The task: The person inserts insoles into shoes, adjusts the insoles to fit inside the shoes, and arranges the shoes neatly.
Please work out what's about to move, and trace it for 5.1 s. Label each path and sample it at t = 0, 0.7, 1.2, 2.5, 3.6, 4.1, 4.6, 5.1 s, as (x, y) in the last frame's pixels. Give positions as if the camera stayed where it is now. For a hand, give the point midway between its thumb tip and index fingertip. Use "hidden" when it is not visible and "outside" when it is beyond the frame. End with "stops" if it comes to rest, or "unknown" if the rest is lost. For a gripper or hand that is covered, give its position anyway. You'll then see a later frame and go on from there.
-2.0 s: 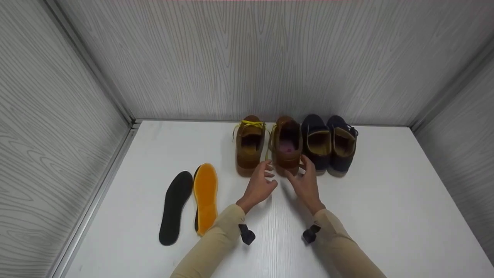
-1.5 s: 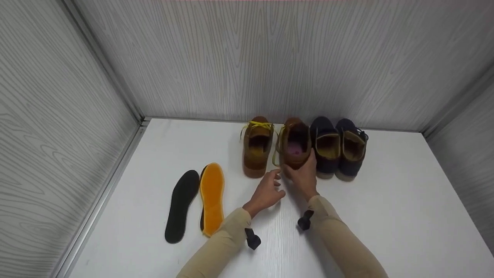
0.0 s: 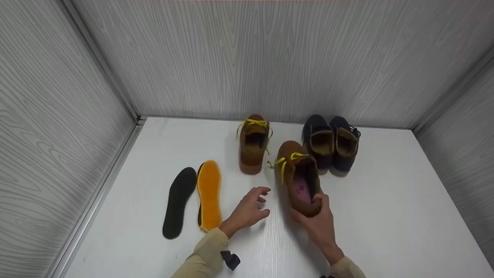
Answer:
brown shoe with yellow laces: (299, 178) (283, 210) (283, 213) (285, 215) (285, 214) (284, 214) (284, 214) (277, 211)
left hand: (266, 196) (258, 205) (256, 201) (276, 190) (282, 176) (277, 173) (273, 175) (234, 167)
right hand: (298, 199) (284, 233) (290, 223) (291, 198) (292, 198) (292, 199) (293, 202) (285, 204)

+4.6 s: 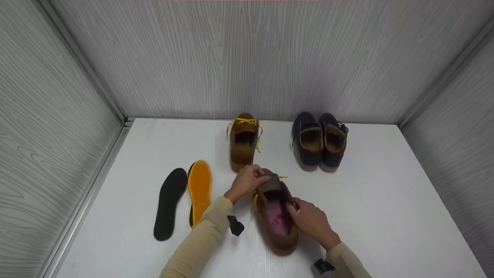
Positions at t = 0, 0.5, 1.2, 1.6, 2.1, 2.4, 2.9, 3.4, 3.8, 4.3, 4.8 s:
orange insole: (201, 193) (201, 193) (202, 195) (201, 196) (204, 194) (217, 195) (249, 229) (258, 227) (266, 223) (268, 220) (271, 224)
left hand: (264, 173) (225, 166) (198, 189) (197, 192) (198, 191) (212, 193) (243, 225) (248, 226) (256, 220) (258, 218) (265, 207)
right hand: (284, 199) (276, 202) (276, 202) (276, 202) (276, 203) (276, 202) (276, 203) (278, 203) (278, 205) (276, 210) (273, 208)

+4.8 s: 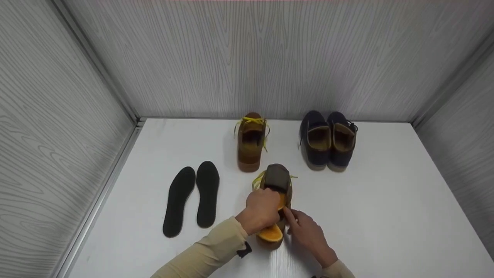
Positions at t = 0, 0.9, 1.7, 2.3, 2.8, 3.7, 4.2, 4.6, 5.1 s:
orange insole: (275, 222) (277, 222) (276, 218) (275, 215) (272, 207) hidden hidden (268, 215) (268, 215)
left hand: (271, 206) (280, 201) (277, 205) (264, 217) (271, 217) unknown
right hand: (279, 207) (281, 208) (280, 211) (280, 209) (279, 212) (281, 211) (284, 202) (282, 179) (279, 172)

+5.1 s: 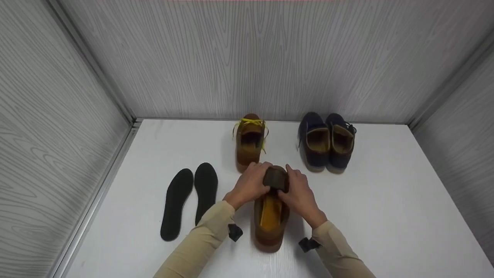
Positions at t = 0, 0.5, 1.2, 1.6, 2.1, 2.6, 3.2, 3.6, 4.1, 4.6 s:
brown shoe with yellow laces: (272, 208) (272, 209) (271, 209) (272, 209) (272, 210) (272, 210) (272, 207) (277, 196) (281, 159) (279, 142)
orange insole: (269, 213) (269, 213) (269, 213) (269, 213) (269, 213) (269, 213) (271, 218) (275, 206) (280, 168) (278, 148)
left hand: (268, 173) (265, 182) (266, 188) (266, 191) (266, 191) (252, 201) (261, 219) (267, 208) (274, 171) (271, 153)
right hand: (279, 174) (276, 181) (275, 189) (278, 191) (277, 193) (281, 207) (274, 221) (278, 209) (282, 172) (280, 152)

